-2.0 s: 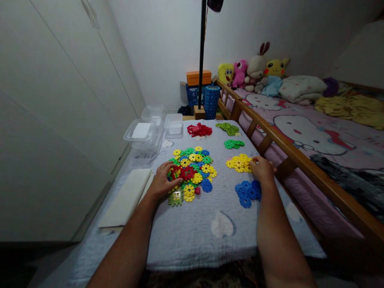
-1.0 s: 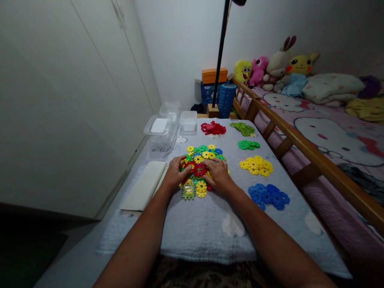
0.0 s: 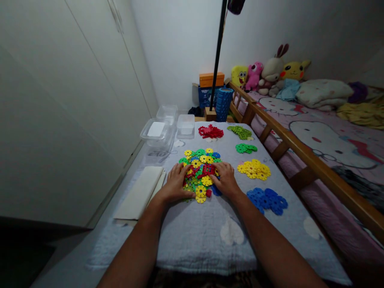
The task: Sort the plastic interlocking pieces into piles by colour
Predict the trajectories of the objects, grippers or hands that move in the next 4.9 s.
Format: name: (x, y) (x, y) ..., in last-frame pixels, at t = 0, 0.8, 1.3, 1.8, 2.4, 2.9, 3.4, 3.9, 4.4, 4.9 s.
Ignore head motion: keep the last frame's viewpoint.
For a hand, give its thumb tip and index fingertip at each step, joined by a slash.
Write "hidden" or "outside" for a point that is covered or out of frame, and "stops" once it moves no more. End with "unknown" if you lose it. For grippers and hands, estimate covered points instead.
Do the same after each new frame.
red gear piece: (209, 170) (218, 140) (222, 134) hidden hidden hidden hidden hidden hidden hidden
yellow flower disc: hidden hidden hidden hidden hidden (211, 161) (237, 161) (259, 166) hidden hidden
left hand: (194, 196)/(190, 167) (189, 168)/(186, 161) (188, 169)/(186, 161) (189, 169)/(187, 161) (188, 169)/(186, 161) (188, 170)/(186, 162) stops
right hand: (212, 174)/(210, 165) (218, 143)/(222, 144) (221, 130)/(224, 131) unknown

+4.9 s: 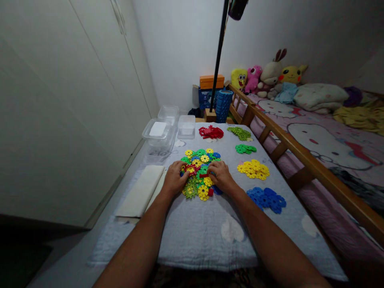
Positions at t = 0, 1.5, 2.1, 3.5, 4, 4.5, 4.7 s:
red bar piece: (205, 176) (218, 139) (214, 140) hidden hidden hidden hidden
red flat toothed piece: hidden (195, 169) (195, 169) (216, 139) (217, 136) (215, 135) hidden
left hand: (188, 171)/(189, 166) (189, 166)/(188, 162) (188, 166)/(188, 162) (183, 160)/(185, 160) (183, 160)/(185, 159) unknown
right hand: (209, 174)/(206, 175) (221, 142)/(221, 141) (216, 144)/(212, 141) (212, 143)/(216, 140) (213, 139)/(215, 135) (210, 145)/(211, 141) (192, 166)/(190, 162)

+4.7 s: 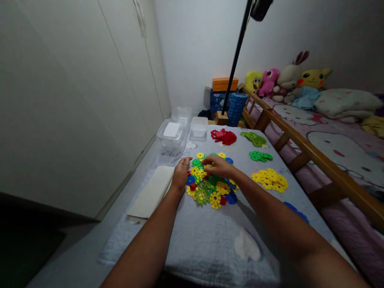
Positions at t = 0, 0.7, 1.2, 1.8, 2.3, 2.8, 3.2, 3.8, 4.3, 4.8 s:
small red connector: (189, 173) (193, 163) (204, 150) (212, 140) (214, 139) hidden hidden hidden hidden hidden
red cube connector: (193, 187) (193, 187) (193, 187) (193, 187) (193, 187) (193, 187) (191, 187) (221, 147) (220, 144) hidden
left hand: (188, 158)/(193, 159) (180, 157)/(186, 158) (183, 157)/(186, 158) stops
right hand: (204, 170)/(202, 166) (194, 165)/(192, 163) unknown

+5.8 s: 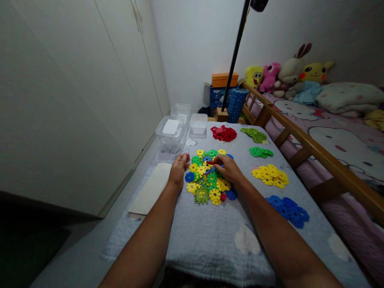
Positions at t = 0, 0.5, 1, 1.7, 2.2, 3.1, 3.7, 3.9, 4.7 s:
red stick piece: (211, 162) (228, 141) (225, 135) hidden hidden hidden hidden hidden hidden
small red piece: hidden hidden hidden hidden (208, 173) (218, 154) (227, 139) (226, 137) hidden
left hand: (187, 154)/(188, 156) (188, 155)/(189, 156) (189, 156)/(189, 156) (191, 157)/(190, 156) (191, 158)/(190, 156) stops
right hand: (214, 166)/(214, 165) (227, 144)/(227, 143) (225, 139)/(225, 137) (225, 155)/(224, 156) (218, 171)/(214, 171) (218, 157)/(217, 157) (223, 139)/(226, 136) (222, 138)/(225, 134) (236, 175)/(230, 173)

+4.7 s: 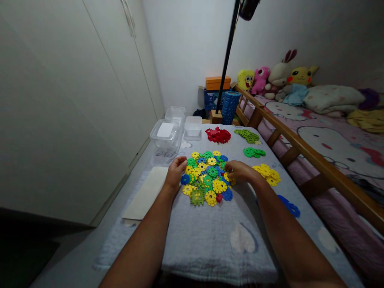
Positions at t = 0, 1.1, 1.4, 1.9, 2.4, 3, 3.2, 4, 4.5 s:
green flower disc: (223, 166) (223, 166) (223, 166) (226, 165) (236, 160) (251, 151) (252, 151) hidden hidden
yellow flower disc: hidden hidden hidden hidden (230, 179) (230, 179) (230, 179) (228, 178) (259, 167)
left hand: (189, 161)/(186, 159) (190, 161)/(188, 160) (191, 163)/(188, 160) (193, 165)/(190, 161) (194, 166)/(190, 162) (193, 166)/(190, 162) (194, 166)/(191, 162) (194, 169)/(191, 164) (194, 170)/(192, 165)
right hand: (231, 176)/(225, 174) (228, 171)/(226, 172) (229, 170)/(225, 168) (229, 169)/(224, 163) (239, 161)/(239, 160) (252, 154)/(250, 152) (234, 167)/(232, 167) (230, 180)/(230, 177) (263, 168)/(261, 166)

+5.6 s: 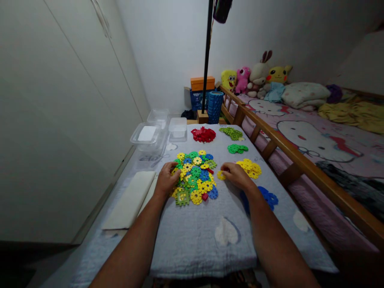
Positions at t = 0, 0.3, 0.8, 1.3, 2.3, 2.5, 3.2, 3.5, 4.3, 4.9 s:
yellow flower disc: (221, 174) (250, 164) (250, 164) hidden hidden hidden hidden hidden hidden hidden
blue flower disc: (205, 175) (205, 175) (205, 175) (205, 175) (206, 177) (214, 175) (262, 191) (260, 194) hidden hidden
right hand: (225, 172)/(222, 173) (253, 162)/(251, 162) (252, 162)/(251, 161) (209, 177)/(207, 175) (211, 180)/(204, 174) (218, 177)/(216, 176) (262, 191)/(261, 191) (257, 189)/(254, 186) (213, 197)/(214, 189) (221, 197)/(212, 191)

